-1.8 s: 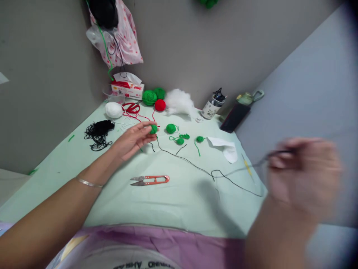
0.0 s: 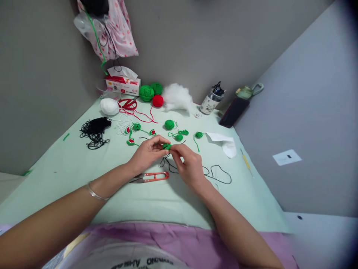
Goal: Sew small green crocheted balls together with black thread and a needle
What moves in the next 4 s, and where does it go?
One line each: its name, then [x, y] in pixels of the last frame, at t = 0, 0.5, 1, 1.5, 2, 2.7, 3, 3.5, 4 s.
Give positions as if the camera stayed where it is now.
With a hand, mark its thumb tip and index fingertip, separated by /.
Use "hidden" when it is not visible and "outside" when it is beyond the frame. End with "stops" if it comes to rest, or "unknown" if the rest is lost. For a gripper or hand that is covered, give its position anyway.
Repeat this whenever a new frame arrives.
long black thread: [214, 173] [207, 143] [201, 178] [181, 164] [187, 168] [180, 168] [181, 168] [185, 169] [186, 169]
right hand: [173, 151]/[170, 153] [239, 131]/[228, 132] unknown

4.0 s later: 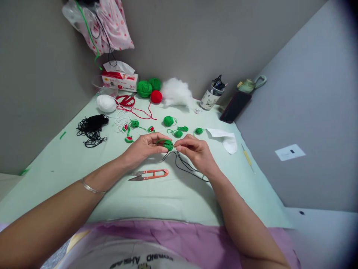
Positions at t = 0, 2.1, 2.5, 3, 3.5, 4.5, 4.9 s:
small green crocheted ball: [168, 145] [159, 137] [162, 140] [167, 144] [166, 143] [168, 146] [169, 145]
long black thread: [186, 166] [199, 169] [187, 160] [188, 159] [183, 159] [172, 166] [173, 167]
left hand: [170, 150]/[171, 141] [164, 141]/[162, 134] [166, 145]/[165, 139] [167, 142]/[169, 143] [168, 144]/[169, 140] [170, 151]/[170, 143] [172, 151]/[171, 140]

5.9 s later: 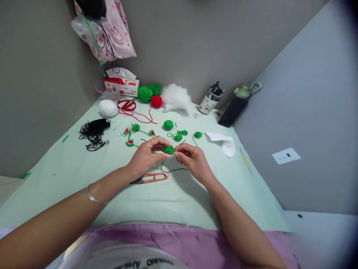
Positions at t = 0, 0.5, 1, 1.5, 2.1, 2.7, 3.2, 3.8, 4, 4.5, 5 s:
small green crocheted ball: [169, 150] [168, 151] [169, 154] [164, 153] [166, 159] [162, 158] [164, 154] [160, 145] [161, 145] [166, 156] [168, 154]
orange thread snips: [150, 178] [150, 178] [150, 178] [150, 178] [150, 178] [150, 178] [150, 178] [156, 178] [175, 155] [182, 150] [190, 143]
long black thread: [173, 170] [174, 170] [189, 161] [221, 137] [181, 151] [202, 151] [183, 160] [198, 155] [198, 155] [198, 155] [182, 162]
sewing needle: [174, 152] [173, 153] [196, 141] hidden hidden hidden hidden hidden hidden hidden hidden
left hand: [173, 155]/[171, 147] [172, 157]/[173, 148] [173, 160]/[174, 152] [168, 156]/[169, 153] [169, 151]/[170, 160] [166, 151]/[168, 161] [166, 153]/[170, 152] [165, 147]/[168, 143] [164, 146]/[169, 141] [171, 153]/[173, 150] [169, 154]/[173, 151]
right hand: [174, 152]/[174, 154] [174, 153]/[174, 154] [200, 136]/[200, 140] [339, 105]/[295, 121] [189, 142]/[187, 149] [214, 138]/[209, 140] [183, 156]/[178, 157] [166, 172]/[158, 176] [173, 158]/[170, 162] [174, 157]/[171, 154] [182, 149]/[180, 154]

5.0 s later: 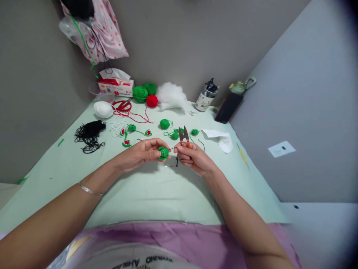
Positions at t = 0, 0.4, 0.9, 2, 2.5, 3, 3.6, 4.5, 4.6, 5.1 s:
small green crocheted ball: [163, 152] [163, 157] [166, 163] [163, 154] [163, 154] [165, 157] [163, 155] [162, 154] [159, 151] [137, 145]
orange thread snips: [185, 141] [191, 137] [189, 141] [178, 154] [177, 154] [175, 155] [175, 176] [171, 175] stops
long black thread: [176, 160] [178, 158] [179, 159] [177, 162] [177, 162] [177, 162] [177, 162] [178, 160] [169, 155] [186, 146]
left hand: [164, 152]/[168, 149] [165, 159]/[167, 154] [168, 161]/[174, 158] [166, 156]/[171, 144] [166, 156]/[172, 144] [167, 159]/[173, 146] [167, 160]/[172, 145] [167, 156]/[169, 143] [164, 151]/[166, 139] [137, 126]/[138, 121]
right hand: [177, 147]/[175, 152] [179, 142]/[182, 148] [177, 145]/[178, 152] [178, 155]/[178, 163] [177, 154]/[177, 161] [173, 156]/[176, 164] [179, 183]/[174, 177] [173, 157]/[171, 160] [175, 160]/[174, 165] [171, 166]/[170, 170]

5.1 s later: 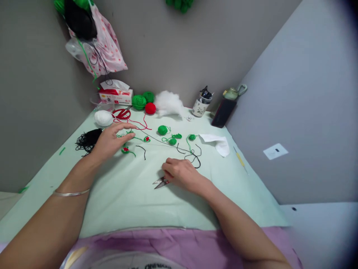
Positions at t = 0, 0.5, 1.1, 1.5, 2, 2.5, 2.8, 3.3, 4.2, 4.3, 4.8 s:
small green crocheted ball: [135, 151] [112, 146] stops
long black thread: [182, 151] [187, 151] [183, 147] [166, 157] [167, 150] [182, 150] [173, 163] [166, 151] [183, 151] [183, 151] [173, 164]
left hand: [135, 133]/[136, 128] [123, 122]/[122, 118] [170, 171]/[178, 171] [159, 151]/[159, 151] [158, 145]/[158, 151] [163, 157]/[166, 159] [163, 159]/[160, 162] [157, 148]/[150, 149] [164, 155]/[166, 158] [166, 159]/[169, 164] [166, 162]/[160, 163]
right hand: [169, 171]/[168, 175] [226, 127]/[225, 125] [167, 155]/[165, 159] [170, 159]/[168, 164] [173, 150]/[172, 155] [165, 163]/[161, 167] [170, 154]/[169, 158] [172, 153]/[171, 156] [161, 167]/[156, 170] [165, 162]/[160, 166] [169, 154]/[169, 159]

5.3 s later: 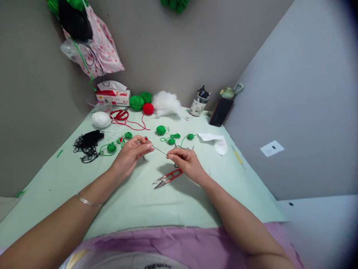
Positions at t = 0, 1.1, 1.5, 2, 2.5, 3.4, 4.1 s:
small green crocheted ball: [171, 141] [171, 141] [170, 140] [157, 158] [155, 146] [157, 148] [167, 143]
long black thread: [163, 152] [184, 170] [180, 170] [201, 166] [176, 170] [160, 173] [167, 171]
sewing needle: hidden hidden hidden [166, 158] [163, 153] [163, 155] [170, 150]
left hand: [154, 146]/[147, 145] [114, 141]/[114, 136] [165, 170]/[165, 170] [165, 161]/[165, 156] [158, 149]/[162, 143] [156, 146]/[159, 145] [160, 149]/[158, 156]
right hand: [166, 156]/[167, 161] [231, 128]/[232, 130] [172, 145]/[171, 146] [165, 153]/[167, 156] [166, 152]/[163, 155] [167, 157]/[164, 158] [172, 150]/[172, 153]

